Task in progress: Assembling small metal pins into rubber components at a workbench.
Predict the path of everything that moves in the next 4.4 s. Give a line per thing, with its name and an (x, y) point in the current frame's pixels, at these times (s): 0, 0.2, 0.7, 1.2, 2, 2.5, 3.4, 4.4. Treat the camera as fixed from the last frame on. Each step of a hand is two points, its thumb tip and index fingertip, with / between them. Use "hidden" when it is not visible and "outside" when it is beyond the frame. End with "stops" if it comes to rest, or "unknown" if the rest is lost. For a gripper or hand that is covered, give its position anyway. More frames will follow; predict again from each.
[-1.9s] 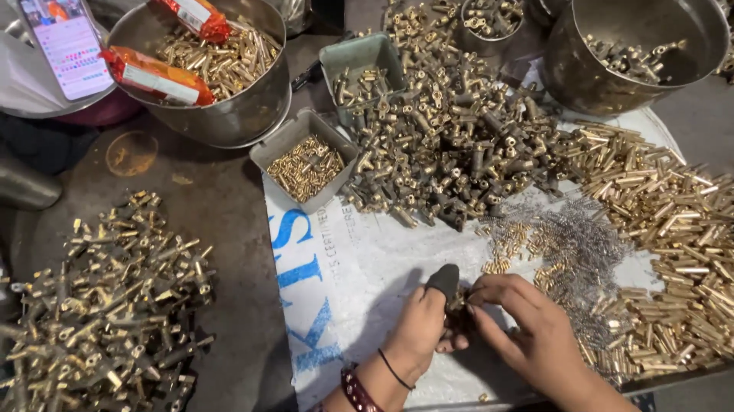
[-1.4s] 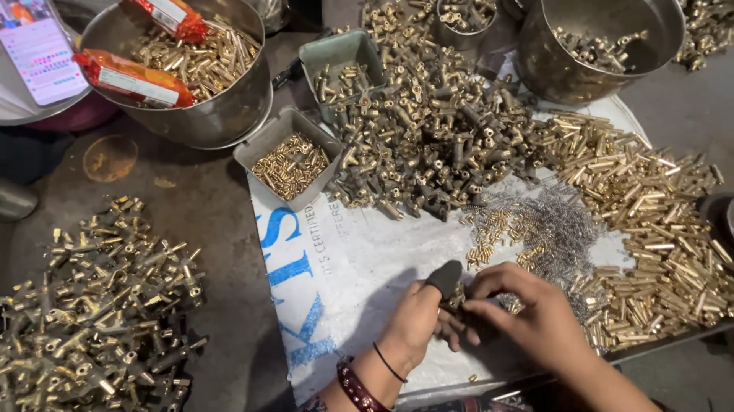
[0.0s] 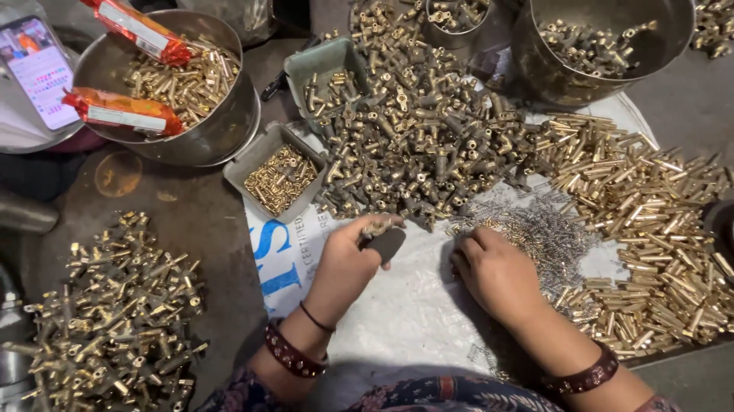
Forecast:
brass valve fitting: (378, 228) (411, 237) (432, 278) (429, 288) (429, 288) (436, 282) hidden hidden
left hand: (385, 249)/(401, 222) (429, 254)/(437, 241) (442, 294)/(452, 284) (436, 305)/(450, 294) (430, 307)/(452, 297) (431, 305)/(447, 289) (424, 270)/(436, 299) (414, 256)/(426, 274)
right hand: (452, 259)/(461, 249) (464, 260)/(466, 252) (478, 270)/(471, 252) (448, 290)/(448, 276) (597, 226)/(609, 216) (455, 267)/(451, 263) (492, 251)/(488, 239) (431, 289)/(428, 278)

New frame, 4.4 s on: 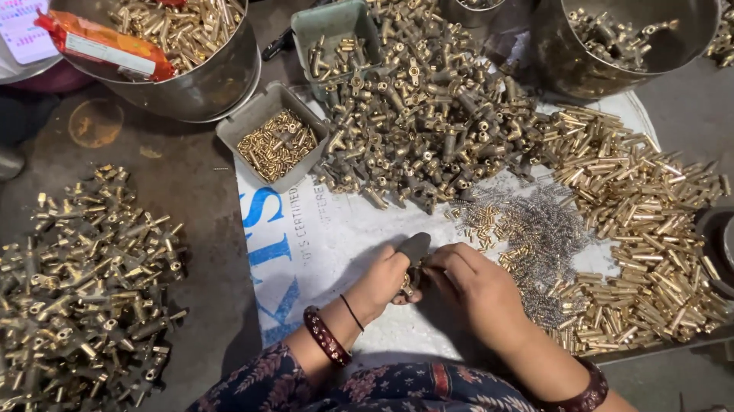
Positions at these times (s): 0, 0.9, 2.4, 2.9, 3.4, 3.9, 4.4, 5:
bunch of brass valve fittings: (408, 282) (399, 290) (410, 305) (409, 308) (409, 306) (409, 306) (405, 306) (405, 287)
brass valve fitting: hidden (426, 257) (416, 272) (422, 271) (422, 270) (424, 270) (421, 265) hidden
left hand: (418, 241)/(428, 261) (413, 250)/(436, 255) (438, 288)/(440, 285) (439, 286)/(444, 283) (437, 287)/(445, 281) (439, 286)/(442, 280) (439, 281)/(437, 288) (423, 247)/(433, 267)
right hand: (436, 276)/(434, 265) (443, 251)/(443, 237) (443, 278)/(446, 268) (595, 200)/(590, 185) (599, 182)/(607, 172) (449, 263)/(444, 253) (448, 270)/(442, 258) (466, 257)/(471, 246)

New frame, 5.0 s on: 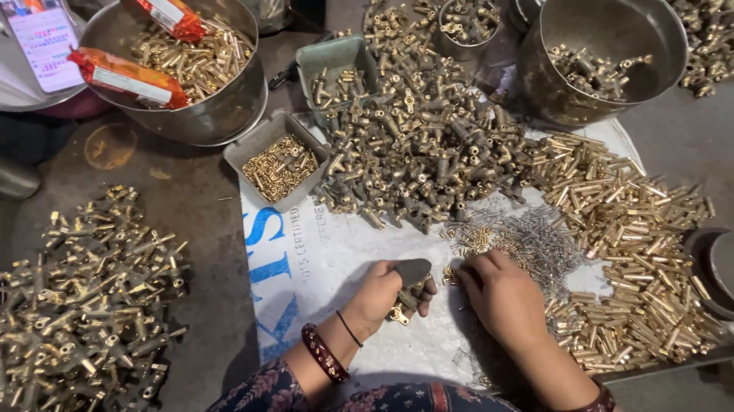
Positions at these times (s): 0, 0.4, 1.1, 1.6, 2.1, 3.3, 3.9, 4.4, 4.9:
bunch of brass valve fittings: (403, 307) (400, 304) (402, 306) (361, 295) hidden hidden hidden hidden hidden
brass valve fitting: hidden hidden hidden hidden hidden (440, 279) (453, 275) (451, 281) (447, 294)
left hand: (419, 266)/(429, 287) (412, 250)/(425, 285) (408, 267)/(426, 274) (358, 271)/(377, 263) (253, 251)/(258, 212) (446, 296)/(457, 282) (460, 293)/(466, 280) (461, 298)/(458, 290) (459, 311)/(459, 301)
right hand: (461, 276)/(466, 266) (466, 276)/(468, 267) (428, 287)/(428, 276) (460, 282)/(459, 275) (551, 191)/(555, 167) (524, 206)/(536, 201) (497, 280)/(491, 270) (499, 281)/(504, 259) (468, 301)/(465, 291)

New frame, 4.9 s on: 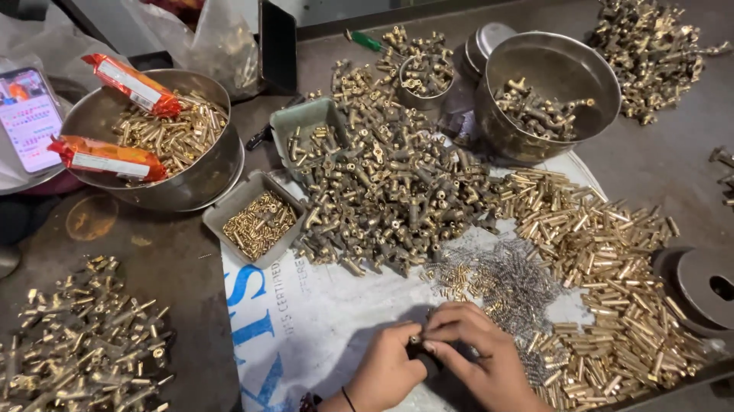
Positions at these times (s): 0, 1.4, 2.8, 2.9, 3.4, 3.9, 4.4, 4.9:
brass valve fitting: (416, 342) (410, 344) (396, 347) (394, 348) hidden hidden hidden hidden
left hand: (430, 359)/(429, 348) (423, 365)/(424, 361) (393, 315)/(402, 327) (397, 311)/(410, 335) (415, 332)/(416, 361) (416, 345)/(425, 333) (410, 355)/(427, 331) (410, 352)/(427, 325)
right hand: (434, 350)/(431, 340) (425, 342)/(424, 333) (411, 341)/(412, 328) (409, 342)/(411, 329) (428, 259)/(438, 249) (452, 340)/(448, 324) (449, 335)/(453, 322) (455, 325)/(447, 313)

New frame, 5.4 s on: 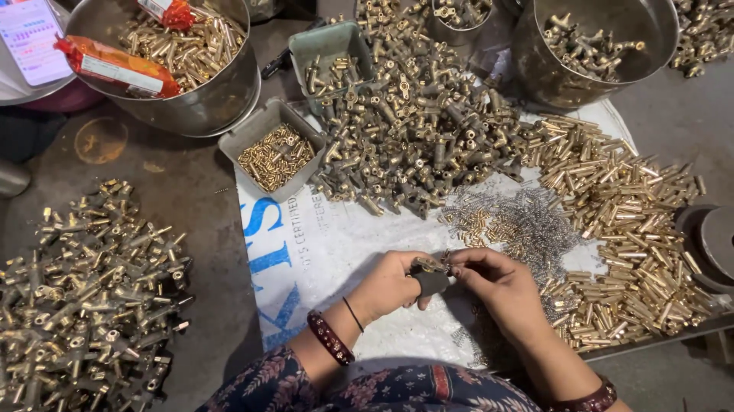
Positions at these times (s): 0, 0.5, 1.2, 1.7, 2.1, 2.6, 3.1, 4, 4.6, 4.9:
brass valve fitting: (430, 265) (430, 272) (426, 270) (431, 274) (428, 274) (425, 273) (419, 263) (416, 271) (420, 277) hidden
left hand: (437, 282)/(447, 276) (434, 290)/(443, 278) (433, 286)/(452, 273) (434, 290)/(445, 278) (437, 276)/(440, 289) (431, 256)/(438, 272) (417, 234)/(430, 266) (421, 241)/(430, 260) (422, 243)/(436, 267) (436, 256)/(436, 285)
right hand: (460, 273)/(454, 261) (446, 273)/(448, 264) (578, 270)/(583, 254) (454, 263)/(452, 256) (441, 280)/(447, 266) (462, 267)/(460, 257) (446, 272)/(444, 259) (436, 273)/(436, 260) (441, 266)/(445, 256) (456, 175)/(467, 139)

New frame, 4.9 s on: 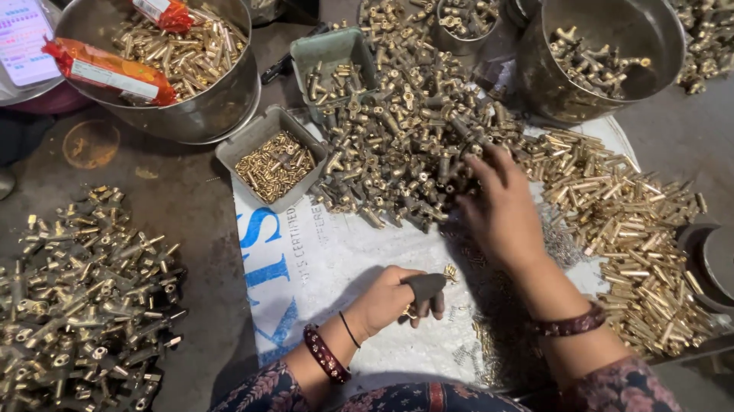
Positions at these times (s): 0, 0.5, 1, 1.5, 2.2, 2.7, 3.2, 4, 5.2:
brass valve fitting: hidden (502, 205) (425, 268) (424, 263) (431, 272) (438, 273) (436, 275) (432, 274) (426, 271)
left hand: (439, 279)/(437, 308) (442, 285)/(443, 306) (444, 288)/(443, 269) (440, 288)/(427, 231) (439, 294)/(447, 261) (440, 294)/(449, 269) (438, 298)/(448, 285) (433, 294)/(445, 259) (436, 288)/(434, 267)
right hand: (462, 195)/(474, 159) (489, 221)/(504, 207) (468, 257)/(476, 230) (465, 278)/(459, 264) (469, 275)/(473, 262) (451, 280)/(451, 251) (445, 283)/(441, 260) (450, 286)/(449, 266) (475, 270)/(488, 246)

